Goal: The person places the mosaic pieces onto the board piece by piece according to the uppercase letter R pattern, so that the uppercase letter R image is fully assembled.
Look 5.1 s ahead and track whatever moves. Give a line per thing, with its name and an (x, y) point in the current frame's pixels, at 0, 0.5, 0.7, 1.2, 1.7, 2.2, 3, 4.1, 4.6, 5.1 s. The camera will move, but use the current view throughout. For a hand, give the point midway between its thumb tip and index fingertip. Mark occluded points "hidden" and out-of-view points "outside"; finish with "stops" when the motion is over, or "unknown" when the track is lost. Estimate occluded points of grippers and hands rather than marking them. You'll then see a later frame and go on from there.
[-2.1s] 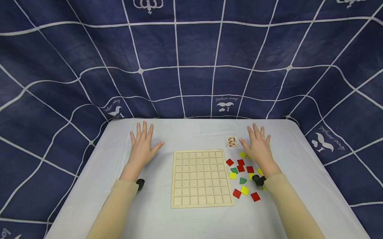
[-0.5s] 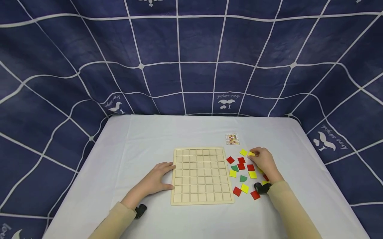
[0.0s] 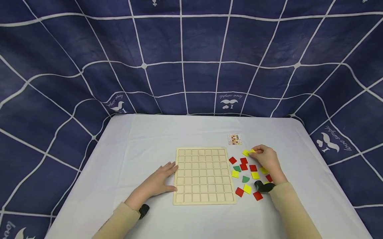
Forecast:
yellow square tile: (252, 151) (208, 154) (199, 156) (196, 157) stops
red square tile: (232, 160) (232, 160) (232, 160) (232, 160) (232, 160) (232, 159) (233, 158) (219, 153) (203, 157) (202, 159)
right hand: (250, 154) (207, 154) (197, 156) (192, 157) (192, 159) (217, 152) (231, 162) (218, 155) (200, 157) (199, 159)

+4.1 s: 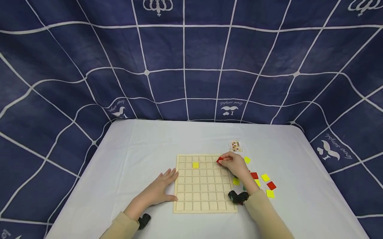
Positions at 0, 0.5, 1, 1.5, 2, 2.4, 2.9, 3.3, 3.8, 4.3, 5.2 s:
red square tile: (220, 160) (204, 163) stops
yellow square tile: (247, 160) (247, 160) (247, 160) (247, 160) (247, 160) (247, 160) (247, 159) (247, 160) (227, 159) (210, 164) (209, 165)
right hand: (219, 162) (201, 163) (199, 165) (200, 164) (227, 155) (247, 157) (246, 160) (245, 162) (227, 159) (209, 164) (207, 165)

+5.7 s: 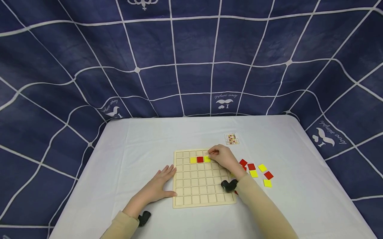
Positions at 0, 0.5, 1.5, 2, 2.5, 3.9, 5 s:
green quarter-circle tile: (235, 168) (235, 168) (235, 165) (228, 156) (219, 152) (213, 158) (214, 159)
right hand: (207, 156) (228, 163) (233, 170) (226, 158) (216, 154) (212, 160) (241, 168)

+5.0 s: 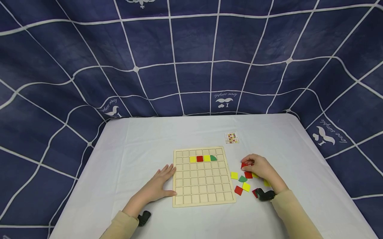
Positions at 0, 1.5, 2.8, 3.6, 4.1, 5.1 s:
red square tile: (245, 165) (219, 164) (215, 164) stops
green quarter-circle tile: (242, 179) (242, 179) (242, 179) (242, 179) (242, 179) (232, 170)
right hand: (241, 168) (217, 163) (212, 165) (236, 172) (239, 182) (231, 173)

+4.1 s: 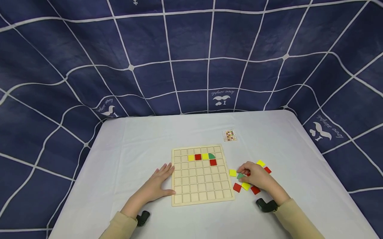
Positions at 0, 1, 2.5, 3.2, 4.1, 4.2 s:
green quarter-circle tile: (240, 176) (231, 167) (213, 170) stops
right hand: (237, 179) (229, 171) (212, 171) (216, 170) (260, 165) (260, 166)

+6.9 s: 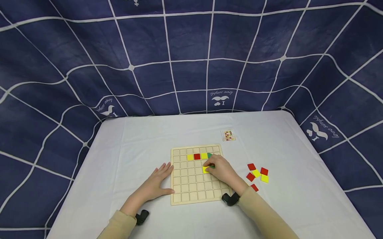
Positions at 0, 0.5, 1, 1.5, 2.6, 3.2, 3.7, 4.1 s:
red square tile: (251, 167) (251, 167) (251, 167) (251, 166) (219, 161) (199, 168) stops
right hand: (203, 170) (219, 163) (248, 161) (250, 167) (217, 165) (196, 169) stops

